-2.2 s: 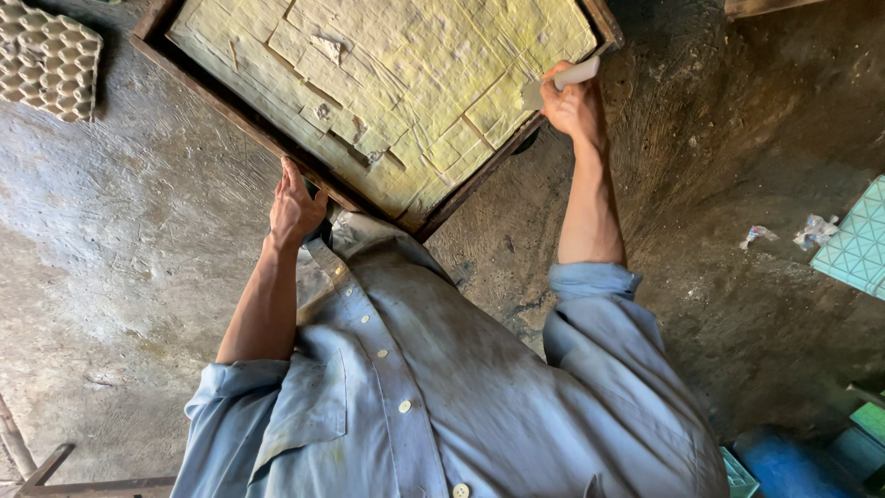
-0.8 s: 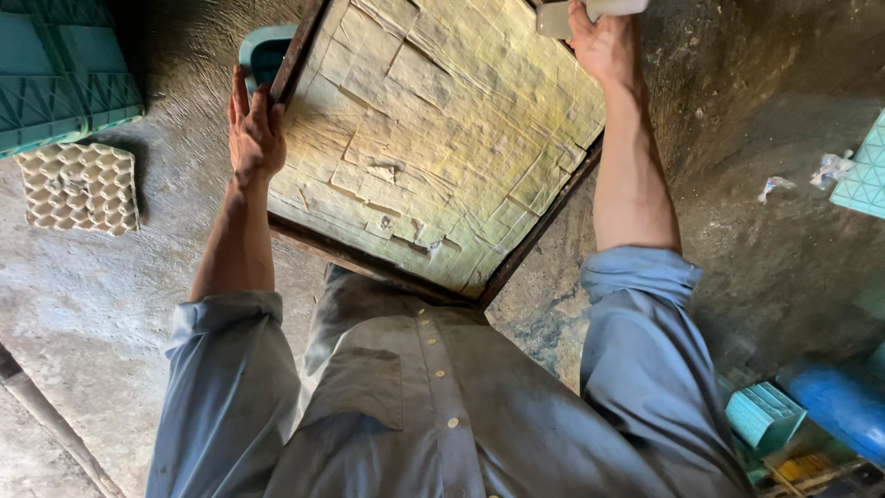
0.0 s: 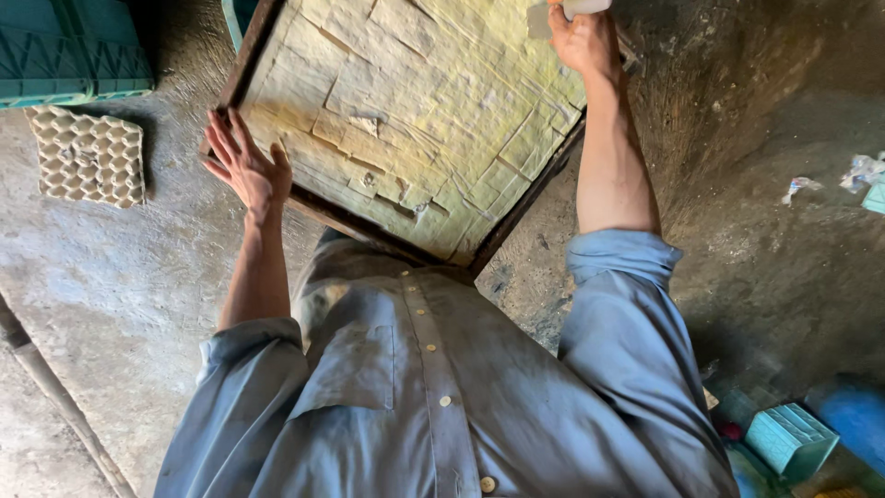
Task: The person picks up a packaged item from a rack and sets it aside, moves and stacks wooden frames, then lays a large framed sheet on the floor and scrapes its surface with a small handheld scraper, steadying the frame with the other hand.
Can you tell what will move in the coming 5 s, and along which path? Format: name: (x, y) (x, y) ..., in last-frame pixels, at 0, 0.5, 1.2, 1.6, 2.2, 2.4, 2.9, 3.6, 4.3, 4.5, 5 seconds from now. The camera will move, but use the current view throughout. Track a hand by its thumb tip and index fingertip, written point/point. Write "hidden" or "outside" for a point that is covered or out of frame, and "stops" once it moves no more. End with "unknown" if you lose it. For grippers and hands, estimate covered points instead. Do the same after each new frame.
small scraper with a white handle: (564, 12) (568, 62) (574, 119) (573, 145) (561, 146) (589, 83) outside outside (546, 24) (549, 53) (554, 93)
left hand: (280, 125)/(217, 77) (322, 187)/(285, 142) (321, 188)/(285, 140) (319, 189)/(285, 144) (318, 190)/(286, 145) (328, 197)/(292, 151) (333, 202)/(291, 149) stops
right hand: outside/(548, 4) (543, 42)/(551, 37) (556, 110)/(556, 103) (556, 137)/(555, 129) (548, 141)/(551, 148) (565, 82)/(565, 85) outside outside (526, 18)/(530, 14) (528, 45)/(530, 36) (535, 89)/(538, 81)

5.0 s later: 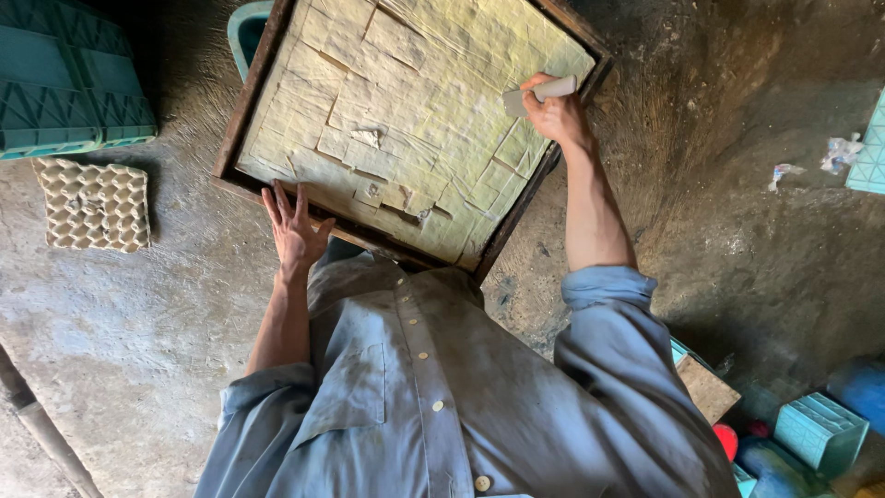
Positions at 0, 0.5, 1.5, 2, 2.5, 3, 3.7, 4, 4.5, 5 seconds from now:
small scraper with a white handle: (538, 94) (542, 127) (547, 174) (547, 189) (543, 175) outside outside outside (502, 9) (509, 55)
left hand: (341, 214)/(301, 168) (341, 216)/(301, 169) (340, 217)/(301, 170) (340, 217)/(299, 171) (341, 224)/(303, 174) stops
right hand: (521, 92)/(522, 85) (525, 122)/(527, 116) (534, 167)/(533, 158) (534, 183)/(533, 176) (533, 178)/(533, 179) outside outside outside (479, 4)/(481, 1) (489, 50)/(493, 44)

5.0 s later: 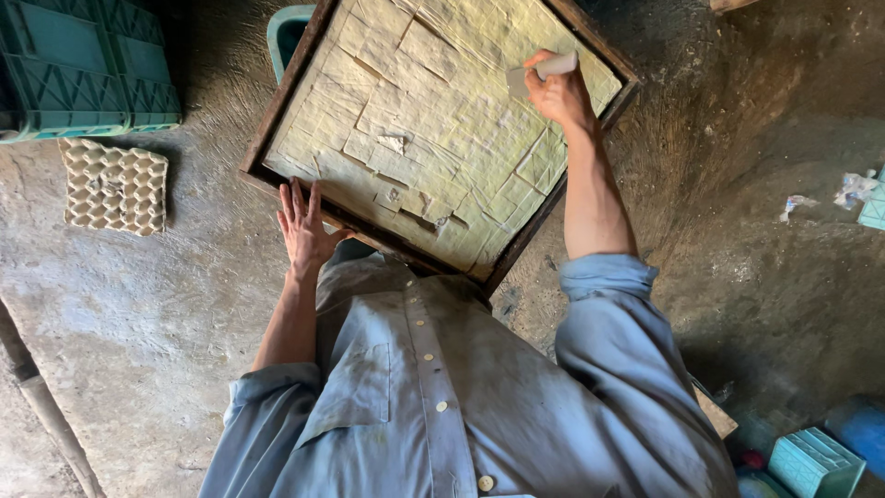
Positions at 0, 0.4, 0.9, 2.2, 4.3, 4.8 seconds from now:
small scraper with a white handle: (539, 73) (545, 107) (546, 134) (544, 193) hidden outside
right hand: (521, 67)/(525, 62) (527, 102)/(528, 96) (528, 131)/(531, 125) (533, 187)/(534, 181) unknown

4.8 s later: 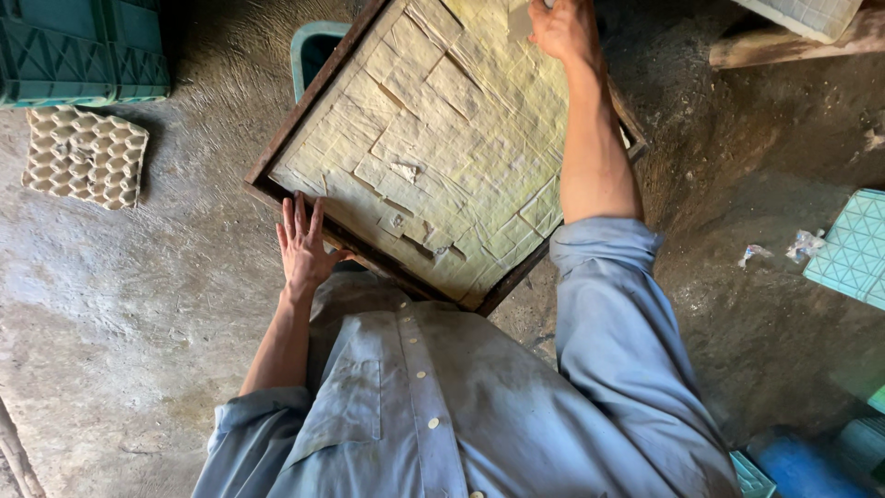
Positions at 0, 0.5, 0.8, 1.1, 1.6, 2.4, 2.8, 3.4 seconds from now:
small scraper with a white handle: (526, 15) (530, 56) (543, 82) (543, 107) (537, 151) (534, 205) (533, 223) (526, 246)
right hand: outside (516, 28)/(535, 33) (519, 73)/(525, 67) (523, 97)/(525, 91) (520, 141)/(524, 135) (522, 200)/(523, 193) (521, 216)/(522, 212) (518, 240)/(518, 237)

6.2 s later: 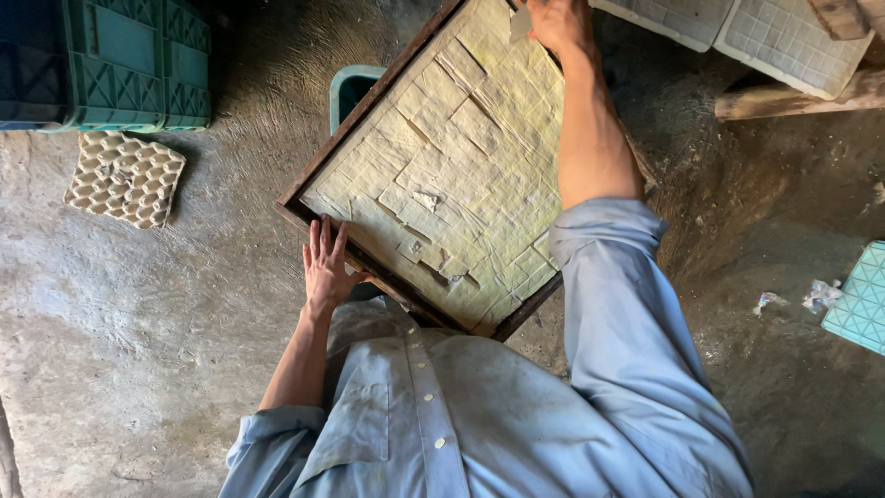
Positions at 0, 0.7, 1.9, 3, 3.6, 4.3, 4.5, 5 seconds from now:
small scraper with a white handle: (523, 21) (541, 66) (536, 155) (532, 232) (537, 246) (534, 276) (533, 276) (526, 275)
right hand: outside (520, 60)/(523, 58) (519, 150)/(524, 140) (523, 228)/(524, 223) (528, 241)/(529, 237) (526, 268)/(528, 262) (523, 267)/(524, 260) (518, 267)/(518, 263)

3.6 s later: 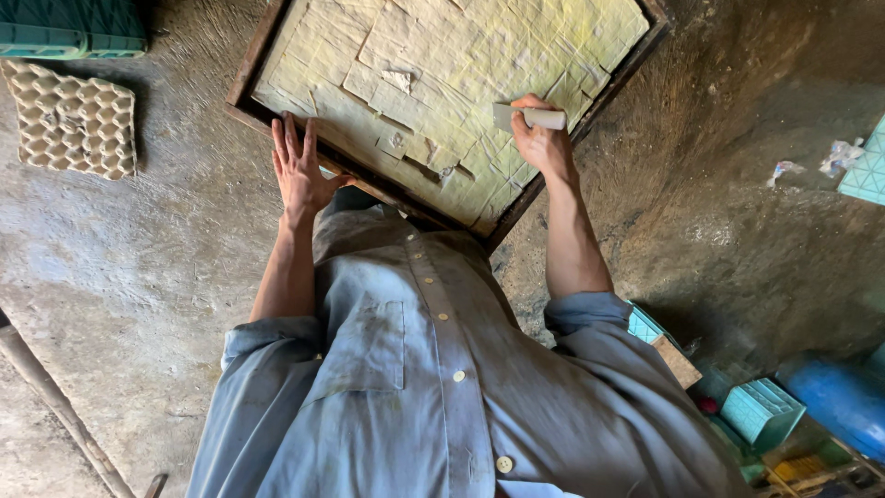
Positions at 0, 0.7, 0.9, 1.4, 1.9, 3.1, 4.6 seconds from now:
small scraper with a white handle: (528, 118) (528, 151) (526, 152) (519, 153) (522, 158) (512, 188) (551, 209)
left hand: (356, 181)/(311, 111) (355, 182)/(309, 111) (354, 181)/(309, 112) (355, 183)/(308, 112) (353, 185)/(308, 116) (356, 185)/(306, 113) (452, 217)/(467, 191)
right hand: (517, 113)/(519, 108) (518, 144)/(519, 136) (515, 143)/(515, 135) (510, 146)/(509, 142) (514, 151)/(514, 147) (503, 179)/(504, 177) (536, 198)/(534, 192)

